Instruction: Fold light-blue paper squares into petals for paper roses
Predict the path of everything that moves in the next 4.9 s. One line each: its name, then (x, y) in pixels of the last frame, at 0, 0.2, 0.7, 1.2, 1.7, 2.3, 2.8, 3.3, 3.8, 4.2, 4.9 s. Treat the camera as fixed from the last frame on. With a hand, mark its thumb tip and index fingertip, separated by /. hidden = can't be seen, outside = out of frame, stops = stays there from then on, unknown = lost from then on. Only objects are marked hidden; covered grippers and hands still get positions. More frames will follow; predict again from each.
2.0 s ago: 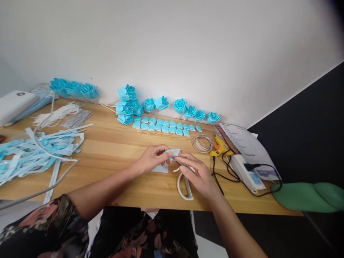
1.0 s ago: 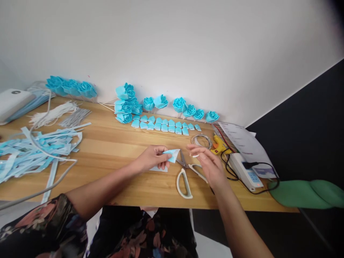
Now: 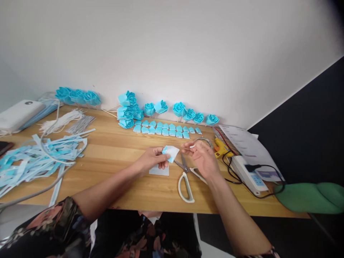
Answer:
small white tape strip: (192, 147) (184, 143) (184, 148) (174, 143) hidden hidden hidden hidden hidden hidden (171, 136)
left hand: (173, 156)/(168, 159) (173, 155)/(168, 159) (175, 157)/(170, 159) (176, 161)/(173, 164) (177, 159)/(173, 161) (176, 159)/(172, 160) (174, 156)/(171, 160) (174, 154)/(170, 160) (171, 151)/(171, 155) stops
right hand: (195, 145)/(192, 149) (187, 141)/(189, 136) (186, 145)/(182, 148) (175, 154)/(172, 140) (177, 156)/(170, 143) (174, 154)/(174, 135) (173, 152)/(172, 137) (173, 153)/(170, 139) (175, 153)/(171, 138) (179, 147)/(179, 132) (172, 153)/(172, 135)

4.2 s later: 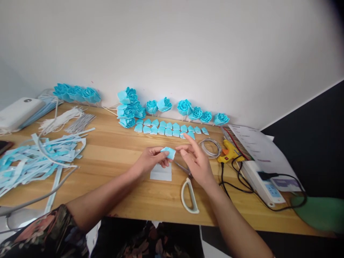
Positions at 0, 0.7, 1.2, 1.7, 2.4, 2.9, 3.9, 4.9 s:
small white tape strip: hidden (174, 138) (172, 139) (172, 141) (175, 140) (175, 143) (176, 152) (175, 154)
right hand: (183, 151)/(183, 134) (175, 158)/(176, 137) (176, 155)/(174, 138) (176, 156)/(174, 141) (179, 153)/(178, 138) (190, 146)/(193, 130) (180, 153)/(178, 151) (178, 154)/(175, 154)

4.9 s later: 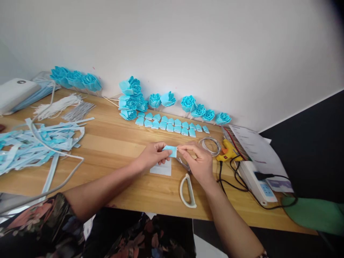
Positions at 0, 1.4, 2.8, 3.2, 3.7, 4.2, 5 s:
light-blue paper square: (170, 151) (168, 150) (170, 145) (170, 145) (170, 146) (171, 147) (169, 144)
small white tape strip: hidden hidden hidden (180, 160) (180, 160) (185, 156) (181, 146)
left hand: (174, 152)/(168, 156) (173, 150)/(168, 155) (172, 147)/(167, 152) (172, 147)/(167, 152) (172, 147)/(167, 153) (174, 148)/(169, 153) (171, 144)/(169, 153)
right hand: (181, 150)/(178, 150) (175, 153)/(169, 150) (188, 148)/(184, 141) (184, 165)/(181, 163) (183, 162)/(182, 165) (190, 156)/(189, 160) (187, 148)/(184, 151)

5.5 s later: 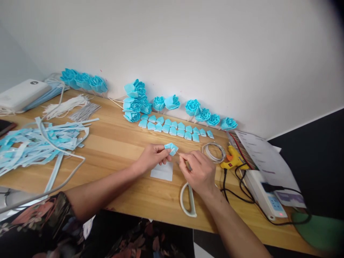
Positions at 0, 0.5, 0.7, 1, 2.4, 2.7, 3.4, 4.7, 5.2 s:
small white tape strip: (178, 153) (176, 154) (175, 154) (174, 154) (176, 160) (175, 156) stops
left hand: (172, 150)/(171, 160) (174, 152)/(172, 161) (174, 152)/(171, 162) (174, 151)/(170, 160) (179, 160)/(171, 164) (177, 157)/(170, 161) (177, 156)/(170, 161) (175, 157)/(172, 158) (178, 159)/(172, 163)
right hand: (183, 158)/(181, 160) (180, 158)/(177, 162) (177, 159)/(175, 160) (186, 153)/(183, 149) (179, 160)/(176, 160) (180, 159)/(178, 157) (185, 155)/(182, 157) (182, 159)/(177, 157) (181, 158)/(180, 144)

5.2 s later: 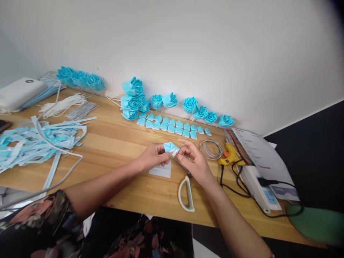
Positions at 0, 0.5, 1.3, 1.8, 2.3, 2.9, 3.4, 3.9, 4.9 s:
light-blue paper square: (171, 148) (172, 151) (175, 148) (177, 152) (172, 148) (172, 147) (176, 154) (176, 161) (174, 161)
small white tape strip: (175, 153) (175, 157) (174, 154) (176, 159) (171, 153) (172, 153) (173, 159) (173, 166) (171, 165)
left hand: (175, 156)/(170, 159) (179, 158)/(169, 164) (175, 153)/(169, 156) (176, 155)/(169, 159) (173, 150)/(167, 153) (172, 148)/(167, 152) (175, 154)/(171, 159) (177, 158)/(172, 164) (175, 157)/(170, 164)
right hand: (178, 155)/(178, 140) (178, 155)/(178, 140) (178, 155)/(175, 142) (181, 152)/(178, 140) (184, 154)/(181, 150) (183, 160)/(182, 165) (189, 151)/(185, 152) (183, 156)/(177, 155) (182, 157)/(176, 157)

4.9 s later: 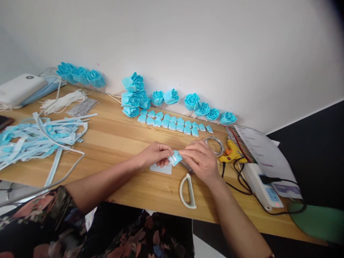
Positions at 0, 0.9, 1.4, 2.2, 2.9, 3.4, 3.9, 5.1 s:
light-blue paper square: (175, 158) (175, 154) (173, 153) (176, 150) (176, 151) stops
left hand: (176, 153)/(171, 161) (179, 155)/(173, 157) (178, 154)/(171, 156) (178, 153)/(174, 154) (179, 151)/(173, 154) stops
right hand: (184, 154)/(177, 153) (182, 154)/(176, 153) (180, 155)/(173, 153) (178, 153)/(178, 135) (181, 153)/(178, 137) (181, 154)/(176, 139) stops

